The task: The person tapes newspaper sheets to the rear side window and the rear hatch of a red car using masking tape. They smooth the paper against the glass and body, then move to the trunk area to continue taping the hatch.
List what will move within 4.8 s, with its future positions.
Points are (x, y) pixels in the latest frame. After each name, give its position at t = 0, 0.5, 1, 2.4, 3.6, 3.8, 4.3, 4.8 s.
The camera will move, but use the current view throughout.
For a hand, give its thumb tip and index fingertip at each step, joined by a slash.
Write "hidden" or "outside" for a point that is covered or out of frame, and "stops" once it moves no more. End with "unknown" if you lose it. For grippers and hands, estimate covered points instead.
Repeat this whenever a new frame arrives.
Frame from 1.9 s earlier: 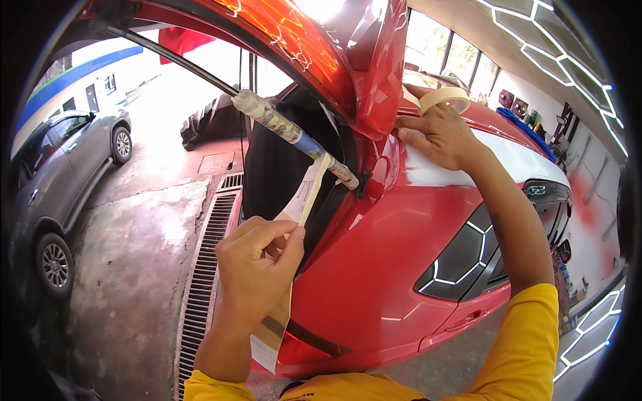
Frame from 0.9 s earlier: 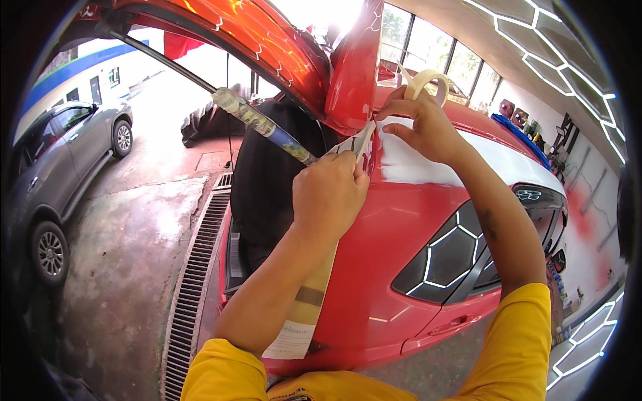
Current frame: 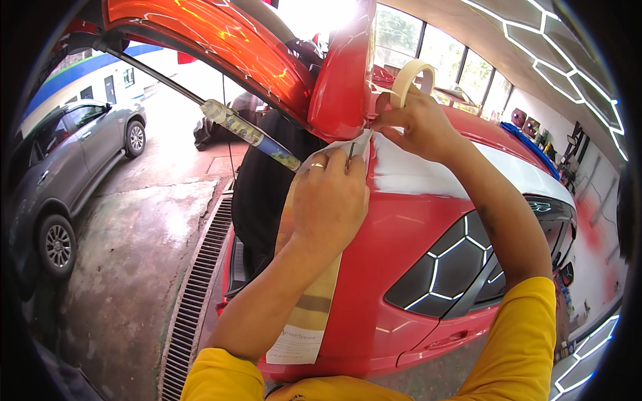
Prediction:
newspaper strip with taped edge: (323, 276) (329, 259) (333, 260) (332, 260) (323, 232) (321, 234) (283, 202) (296, 226)
roll of masking tape: (413, 82) (407, 81) (398, 79) (408, 95) (413, 111) (407, 114) (410, 124) (403, 128)
left hand: (354, 179)/(354, 154) (361, 158)/(351, 163) (365, 162)/(357, 166) (368, 162)/(363, 158) (352, 270)/(338, 253) (350, 282)/(339, 272) (286, 246)/(293, 228) (297, 262)/(307, 251)
right hand: (384, 129)/(379, 127) (378, 115)/(374, 115) (376, 121)/(373, 119) (398, 130)/(374, 135) (400, 151)/(372, 151) (396, 155)/(368, 158) (401, 164)/(376, 164) (397, 167)/(372, 163)

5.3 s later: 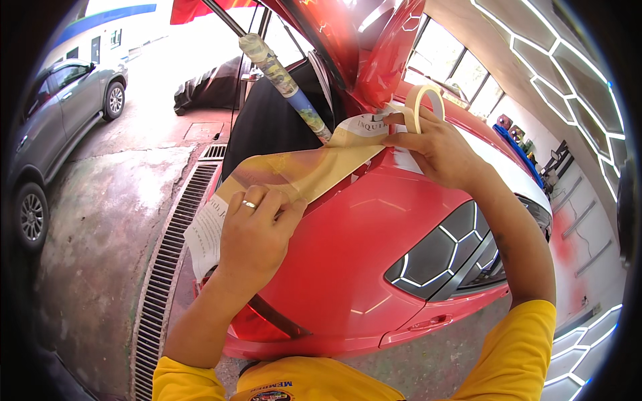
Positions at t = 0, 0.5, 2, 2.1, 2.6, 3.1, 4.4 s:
newspaper strip with taped edge: (291, 175) (298, 183) (301, 177) (302, 177) (311, 183) (320, 186) (321, 187)
roll of masking tape: (424, 107) (423, 111) (428, 132) (426, 132) (427, 140) (425, 141) (390, 149)
left hand: (288, 218)/(298, 207) (290, 222)/(305, 209) (300, 213)/(314, 200) (300, 213)/(315, 200) (311, 219)/(326, 212) (310, 221)/(324, 213) (310, 221)/(320, 212)
right hand: (413, 148)/(389, 141) (413, 152)/(385, 146) (423, 177)/(390, 162) (421, 178)/(390, 162) (418, 184)/(391, 165) (414, 185)/(383, 170) (378, 202)/(365, 186)

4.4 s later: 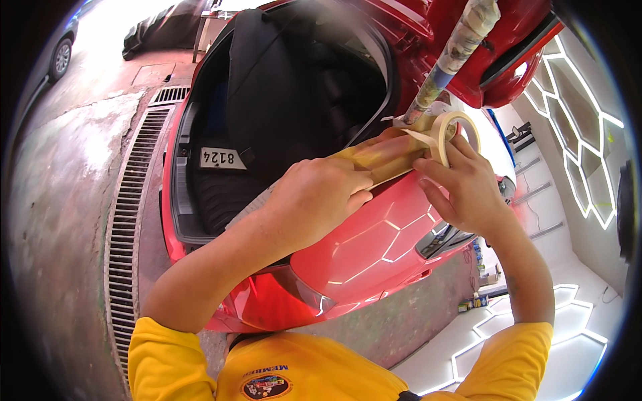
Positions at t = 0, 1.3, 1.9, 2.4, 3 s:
newspaper strip with taped edge: (369, 158) (321, 192) stops
roll of masking tape: (453, 137) (430, 142) stops
left hand: (358, 198)/(366, 188) (276, 250)/(290, 240) (281, 258)/(288, 253) (275, 260)/(282, 255) (274, 264)/(289, 261)
right hand: (430, 185)/(422, 167) (408, 197)/(408, 174) (402, 208)/(408, 175) (400, 214)/(407, 175) (394, 225)/(408, 175)

